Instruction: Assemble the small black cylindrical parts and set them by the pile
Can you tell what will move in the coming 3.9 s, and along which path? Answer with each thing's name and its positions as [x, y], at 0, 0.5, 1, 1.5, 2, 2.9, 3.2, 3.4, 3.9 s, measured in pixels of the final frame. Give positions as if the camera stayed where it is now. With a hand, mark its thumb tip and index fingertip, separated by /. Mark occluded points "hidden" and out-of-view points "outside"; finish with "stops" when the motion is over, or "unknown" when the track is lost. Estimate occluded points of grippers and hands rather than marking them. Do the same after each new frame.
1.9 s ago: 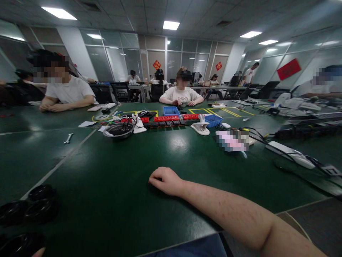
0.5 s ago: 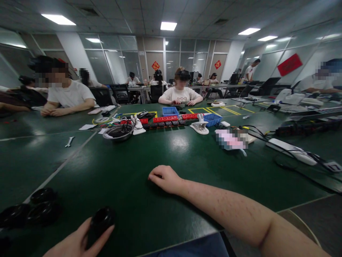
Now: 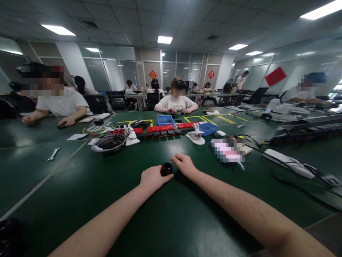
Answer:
left hand: [172, 175]/[164, 174] [172, 178]/[170, 165] [167, 184]/[170, 171] [170, 181]/[169, 171] [170, 180]/[169, 168] [170, 180]/[169, 169] [170, 183]/[169, 170] [171, 180]/[167, 169] [169, 177]/[166, 169]
right hand: [173, 158]/[171, 162] [169, 165]/[171, 155] [169, 176]/[160, 167] [167, 172]/[167, 158] [168, 173]/[164, 166] [166, 174]/[166, 167] [174, 170]/[164, 169] [170, 169]/[165, 157] [167, 171]/[168, 163]

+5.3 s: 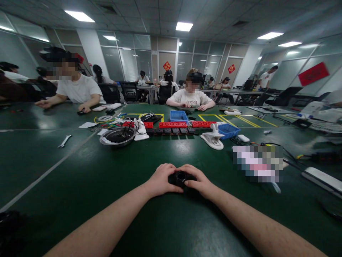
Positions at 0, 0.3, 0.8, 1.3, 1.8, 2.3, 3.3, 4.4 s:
right hand: [184, 182]/[176, 172] [179, 185]/[181, 165] [182, 187]/[176, 173] [180, 183]/[181, 163] [182, 183]/[176, 173] [181, 179]/[183, 164] [183, 180]/[182, 164] [184, 182]/[178, 167]

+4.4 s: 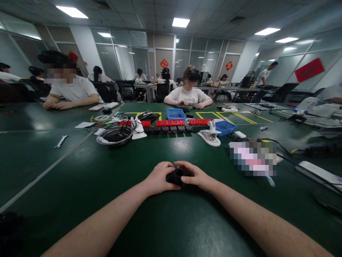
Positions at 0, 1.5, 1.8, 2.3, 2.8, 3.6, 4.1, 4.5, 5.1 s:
left hand: [180, 189]/[179, 174] [180, 183]/[174, 172] [180, 185]/[175, 173] [181, 186]/[176, 171] [182, 184]/[175, 175] [183, 190]/[179, 167] [182, 185]/[176, 174] [178, 188]/[178, 171] [181, 182]/[173, 169]
right hand: [181, 179]/[175, 164] [175, 179]/[180, 166] [179, 179]/[176, 167] [182, 175]/[178, 159] [177, 180]/[181, 170] [179, 180]/[180, 161] [177, 180]/[180, 169] [182, 180]/[174, 168] [174, 176]/[180, 162]

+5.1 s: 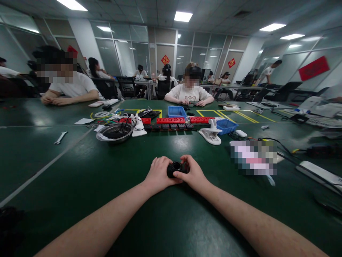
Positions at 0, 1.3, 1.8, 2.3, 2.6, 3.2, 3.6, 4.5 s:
right hand: [174, 174]/[180, 160] [179, 172]/[182, 158] [173, 177]/[180, 165] [182, 178]/[175, 165] [181, 172]/[176, 158] [175, 172]/[178, 161] [181, 176]/[176, 161] [178, 172]/[175, 160]

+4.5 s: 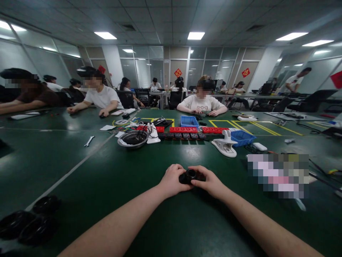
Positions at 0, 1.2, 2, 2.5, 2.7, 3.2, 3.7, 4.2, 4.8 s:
left hand: [193, 187]/[189, 176] [194, 190]/[190, 178] [195, 188]/[186, 171] [192, 188]/[190, 177] [192, 189]/[191, 175] [194, 188]/[186, 169] [192, 186]/[187, 176] [190, 191]/[191, 180] [193, 188]/[187, 178]
right hand: [191, 182]/[188, 169] [192, 186]/[188, 172] [189, 180]/[194, 167] [193, 184]/[190, 171] [194, 184]/[190, 171] [191, 179]/[194, 167] [191, 181]/[191, 170] [195, 187]/[188, 173] [189, 183]/[191, 172]

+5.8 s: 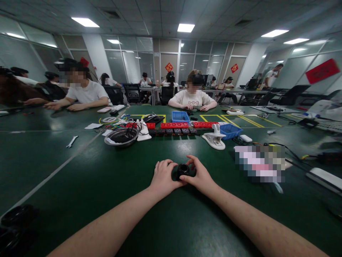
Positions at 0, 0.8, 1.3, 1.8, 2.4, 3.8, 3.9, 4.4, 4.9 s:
left hand: [185, 182]/[178, 166] [182, 186]/[182, 172] [186, 188]/[180, 165] [182, 179]/[179, 171] [180, 181]/[179, 164] [180, 180]/[179, 167] [181, 183]/[179, 163] [179, 177]/[177, 170] [181, 185]/[182, 170]
right hand: [181, 177]/[187, 157] [185, 180]/[179, 166] [181, 177]/[184, 160] [182, 175]/[181, 163] [184, 176]/[183, 158] [184, 178]/[184, 157] [181, 182]/[185, 155] [179, 174]/[183, 166] [184, 180]/[178, 166]

